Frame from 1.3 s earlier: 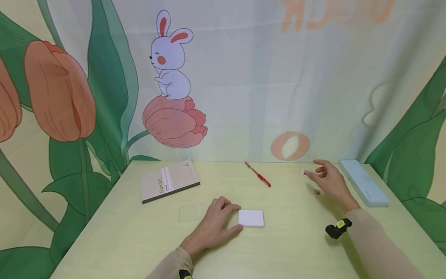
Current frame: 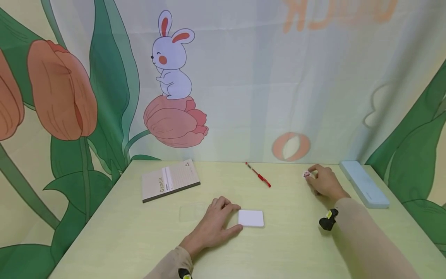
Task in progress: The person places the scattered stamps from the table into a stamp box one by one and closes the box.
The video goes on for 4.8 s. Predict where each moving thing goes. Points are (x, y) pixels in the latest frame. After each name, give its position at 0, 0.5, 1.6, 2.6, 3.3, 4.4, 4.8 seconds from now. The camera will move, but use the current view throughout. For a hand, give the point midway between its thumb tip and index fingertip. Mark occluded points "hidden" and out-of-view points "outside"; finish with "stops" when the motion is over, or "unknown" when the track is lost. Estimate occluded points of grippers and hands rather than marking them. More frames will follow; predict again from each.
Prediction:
white stamp with red picture: (307, 174) (307, 175) (289, 175) (258, 201) (249, 216) (247, 217) (246, 218)
right hand: (301, 171) (302, 172) (286, 169) (256, 193) (247, 206) (245, 209) (247, 205)

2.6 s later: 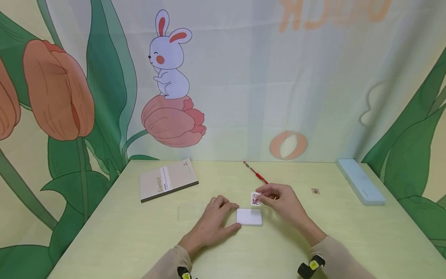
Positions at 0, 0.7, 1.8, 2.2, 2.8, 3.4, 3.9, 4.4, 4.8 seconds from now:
white stamp with red picture: (256, 199) (247, 214) stops
right hand: (254, 192) (245, 205) (244, 208) (245, 203) (269, 177) (307, 161) (314, 169) (308, 181) (307, 185)

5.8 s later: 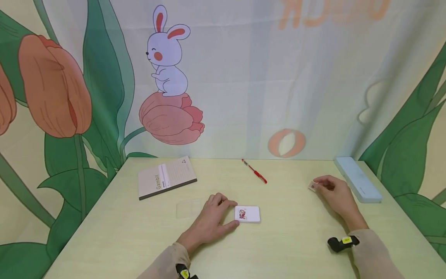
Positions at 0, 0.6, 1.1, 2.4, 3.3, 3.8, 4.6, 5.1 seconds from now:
small tan stamp: (312, 186) (312, 182) (305, 179) (268, 197) (256, 211) stops
right hand: (307, 179) (306, 176) (299, 173) (265, 191) (253, 205) (252, 205) (255, 202) (255, 209)

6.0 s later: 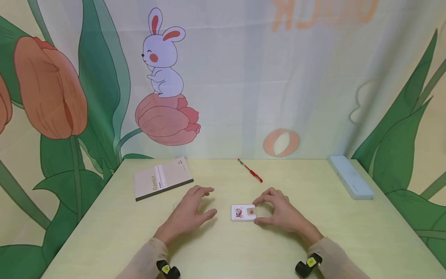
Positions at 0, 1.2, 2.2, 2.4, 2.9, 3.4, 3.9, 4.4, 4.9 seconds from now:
clear plastic box lid: hidden (185, 209) (209, 204) (218, 202) (237, 205) (242, 209) stops
left hand: (216, 195) (186, 206) (212, 200) (219, 199) (236, 203) (240, 205) (240, 205) (238, 206) (234, 207)

